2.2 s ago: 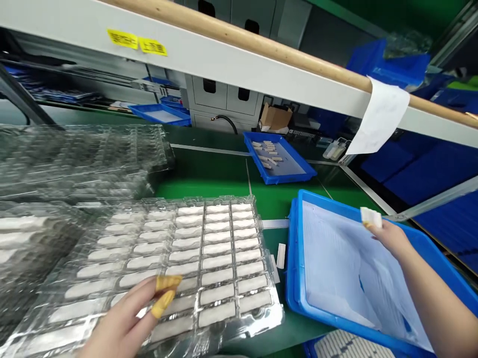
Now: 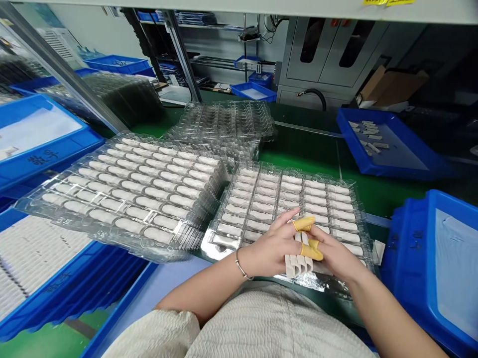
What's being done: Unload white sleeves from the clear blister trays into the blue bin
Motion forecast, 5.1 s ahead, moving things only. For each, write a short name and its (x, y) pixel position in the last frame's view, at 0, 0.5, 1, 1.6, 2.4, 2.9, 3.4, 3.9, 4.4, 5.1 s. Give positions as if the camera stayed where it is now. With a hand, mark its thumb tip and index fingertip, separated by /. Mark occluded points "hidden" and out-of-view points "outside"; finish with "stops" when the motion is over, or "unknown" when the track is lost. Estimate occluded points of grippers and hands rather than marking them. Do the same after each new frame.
bunch of white sleeves: (299, 259) (302, 280) (305, 262) (302, 250) (300, 242) (304, 250) (304, 251) (295, 235) (299, 256) (281, 227)
white sleeve: hidden hidden hidden hidden hidden hidden hidden (319, 236) (317, 236) (300, 235)
left hand: (308, 270)/(316, 258) (304, 272)/(316, 282) (290, 247)/(319, 245) (313, 257)/(318, 254) (316, 259)/(314, 248) (305, 255)/(303, 252) (306, 256)/(302, 253) (305, 248)/(304, 235) (296, 250)/(301, 237) (300, 237)/(301, 236)
right hand: (303, 240)/(293, 225) (297, 250)/(284, 244) (298, 239)/(300, 242) (296, 228)/(291, 231) (311, 220)/(300, 226) (303, 254)/(297, 240) (303, 253)/(296, 239) (310, 243)/(306, 234) (316, 245)/(309, 231) (308, 223)/(304, 235)

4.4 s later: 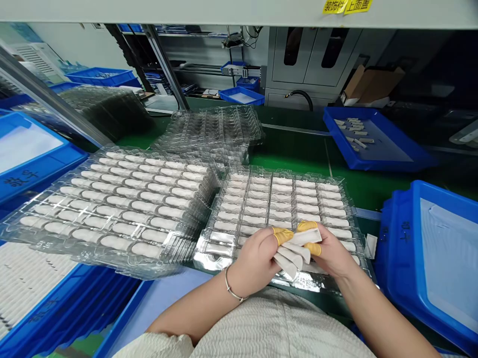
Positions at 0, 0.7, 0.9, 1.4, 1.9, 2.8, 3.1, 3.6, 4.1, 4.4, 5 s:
bunch of white sleeves: (290, 259) (271, 230) (266, 226) (254, 222) (252, 218) (272, 233) (275, 235) (270, 229) (264, 226) (252, 220) (255, 222)
white sleeve: (305, 237) (290, 238) (285, 233) (266, 214) hidden hidden hidden hidden hidden hidden hidden
white sleeve: hidden hidden hidden hidden hidden (288, 229) (292, 229) (293, 223) (282, 217) (282, 198) hidden
left hand: (286, 252)/(291, 238) (288, 240)/(291, 237) (284, 235)/(286, 234) (270, 226)/(266, 217) (267, 223)/(265, 215) (285, 245)/(280, 237) (289, 248)/(286, 237) (289, 238)/(286, 230) (284, 235)/(277, 229) (270, 224)/(266, 217) (272, 226)/(268, 219)
right hand: (305, 246)/(299, 231) (296, 224)/(294, 236) (291, 225)/(288, 230) (268, 218)/(265, 217) (286, 196)/(284, 197) (287, 233)/(284, 221) (295, 233)/(289, 221) (291, 222)/(291, 210) (279, 225)/(280, 220) (288, 203)/(287, 202) (285, 205)/(283, 205)

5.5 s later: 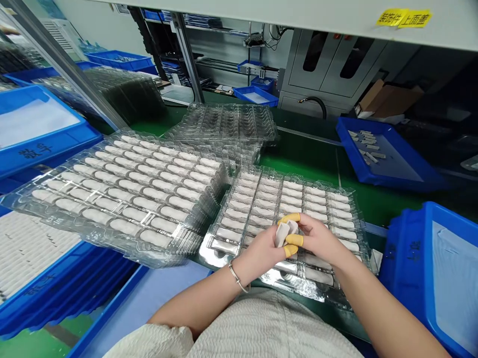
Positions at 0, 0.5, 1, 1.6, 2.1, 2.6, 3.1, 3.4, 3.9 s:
bunch of white sleeves: (281, 235) (281, 245) (276, 233) (266, 225) (260, 224) (288, 239) (306, 238) (299, 243) (293, 237)
white sleeve: (292, 230) (299, 236) (298, 233) (300, 207) hidden hidden hidden hidden hidden
left hand: (295, 250)/(290, 240) (291, 249)/(292, 232) (296, 236)/(296, 239) (282, 230)/(281, 223) (278, 227)/(274, 221) (290, 249)/(285, 237) (299, 248)/(295, 249) (298, 239)/(297, 244) (292, 234)/(292, 239)
right hand: (287, 237)/(283, 224) (306, 241)/(300, 226) (309, 218)/(307, 228) (297, 217)/(297, 216) (296, 219)/(291, 221) (290, 242)/(286, 232) (306, 241)/(305, 233) (308, 225)/(306, 235) (302, 226)/(297, 228)

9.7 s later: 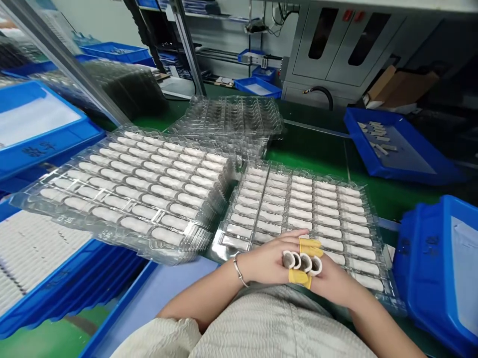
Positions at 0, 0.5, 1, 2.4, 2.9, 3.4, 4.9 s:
bunch of white sleeves: (302, 263) (302, 266) (309, 273) (291, 243) (303, 263) (304, 264) (307, 252)
left hand: (314, 289)/(325, 267) (317, 296)/(325, 262) (322, 297)/(332, 269) (313, 261)/(313, 234) (320, 290)/(331, 262) (323, 293)/(330, 269) (332, 275)/(327, 264)
right hand: (291, 278)/(282, 266) (293, 278)/(282, 268) (296, 281)/(287, 271) (301, 261)/(296, 254) (303, 276)/(286, 264) (292, 279)/(279, 255) (327, 225)/(316, 220)

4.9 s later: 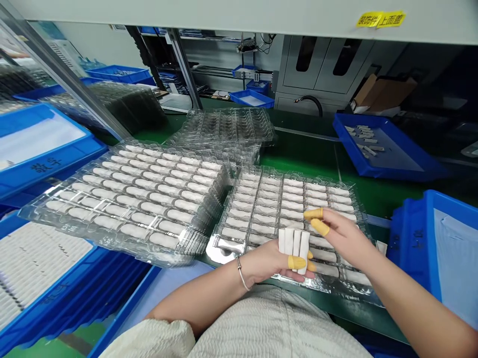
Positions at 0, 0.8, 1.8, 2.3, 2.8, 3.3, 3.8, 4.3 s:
bunch of white sleeves: (294, 248) (296, 250) (273, 252) (251, 227) (270, 235) (278, 257) (274, 242) (269, 235)
white sleeve: hidden hidden (305, 244) (294, 230) hidden hidden hidden hidden
left hand: (313, 266)/(313, 258) (298, 258)/(300, 252) (293, 255)/(292, 239) (271, 233)/(271, 224) (275, 243)/(274, 236) (275, 248)/(277, 242) (287, 252)/(286, 245) (291, 244)/(291, 239)
right hand: (311, 221)/(303, 218) (301, 254)/(295, 242) (309, 257)/(304, 237) (300, 237)/(299, 237) (291, 239)/(286, 225) (299, 243)/(295, 232) (297, 243)/(292, 234) (288, 235)/(290, 232)

